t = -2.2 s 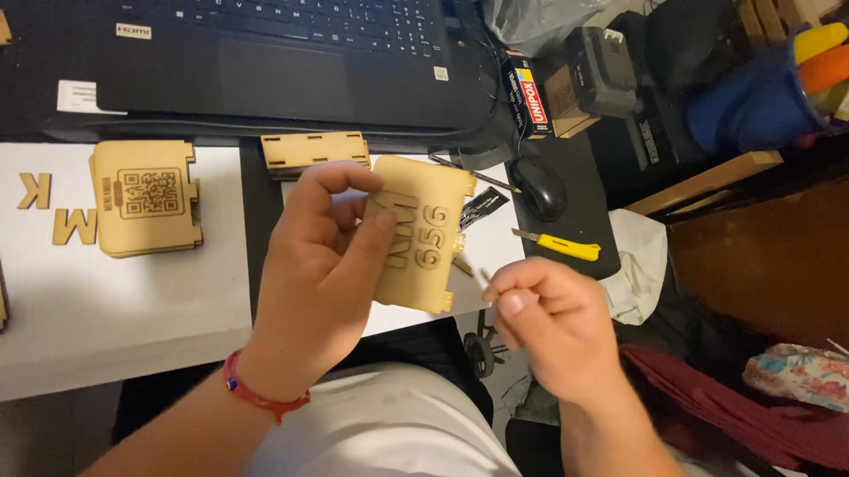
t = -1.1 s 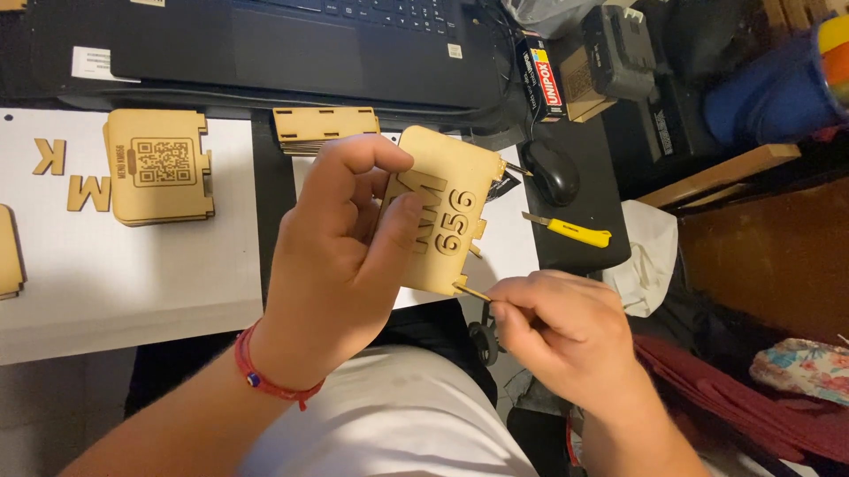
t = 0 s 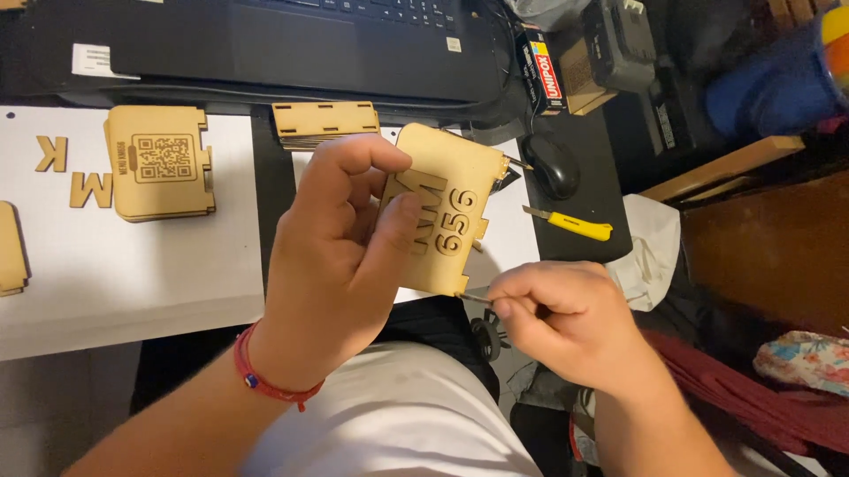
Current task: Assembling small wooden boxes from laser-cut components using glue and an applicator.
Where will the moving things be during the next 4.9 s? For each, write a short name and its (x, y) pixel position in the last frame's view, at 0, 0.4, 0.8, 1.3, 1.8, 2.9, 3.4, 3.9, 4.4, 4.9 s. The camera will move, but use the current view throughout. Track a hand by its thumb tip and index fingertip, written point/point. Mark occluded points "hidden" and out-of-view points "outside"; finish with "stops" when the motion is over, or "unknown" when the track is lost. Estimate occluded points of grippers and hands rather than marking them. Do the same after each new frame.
wooden panel with KM 656 cutout: (442, 211) (445, 220) (459, 243) (295, 193) (105, 239) (310, 230) (398, 205) (374, 226) stops
thin wooden glue applicator stick: (478, 298) (529, 254) (532, 200) (528, 219) (486, 227) (466, 194) hidden hidden hidden hidden
left hand: (403, 202)/(400, 174) (406, 205)/(405, 176) (418, 227)/(422, 195) (241, 169)/(206, 130) (69, 246)/(82, 211) (285, 230)/(281, 192) (392, 226)/(391, 193) (335, 244)/(352, 221) (330, 242)/(345, 217) (332, 240)/(348, 216)
right hand: (502, 301)/(501, 313) (541, 264)/(530, 259) (538, 212)/(529, 220) (536, 232)/(528, 238) (501, 235)/(495, 229) (495, 195)/(491, 193) (436, 189)/(436, 182) (412, 199)/(410, 194) stops

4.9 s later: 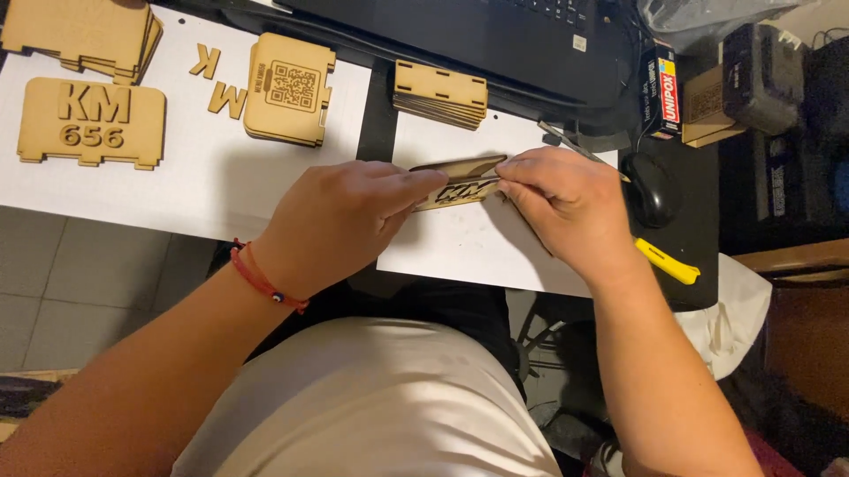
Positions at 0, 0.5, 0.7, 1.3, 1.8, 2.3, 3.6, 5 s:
wooden panel with KM 656 cutout: (456, 193) (602, 74) (615, 72) (455, 191) (453, 194) stops
left hand: (419, 199)/(441, 179) (532, 21)/(543, 9) (545, 24)/(551, 12) (419, 192)/(424, 183) (413, 197)/(415, 194) (414, 198)/(413, 194) (410, 198)/(409, 194) (387, 212)/(405, 215)
right hand: (503, 181)/(503, 172) (662, 16)/(666, 22) (666, 18)/(669, 21) (505, 183)/(499, 174) (501, 188)/(493, 178) (500, 188)/(491, 178) (501, 190)/(481, 176) (516, 194)/(481, 181)

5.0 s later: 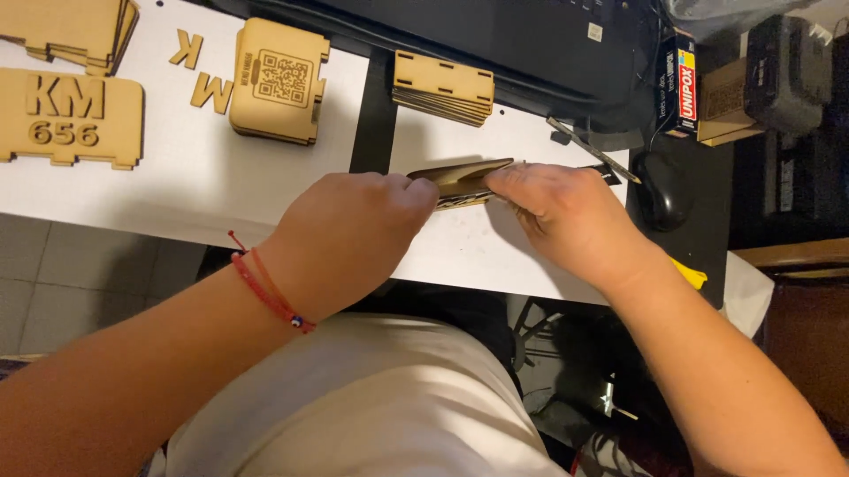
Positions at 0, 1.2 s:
left hand: (387, 213)/(406, 216) (431, 230)/(461, 183)
right hand: (524, 195)/(488, 181) (483, 237)/(501, 148)

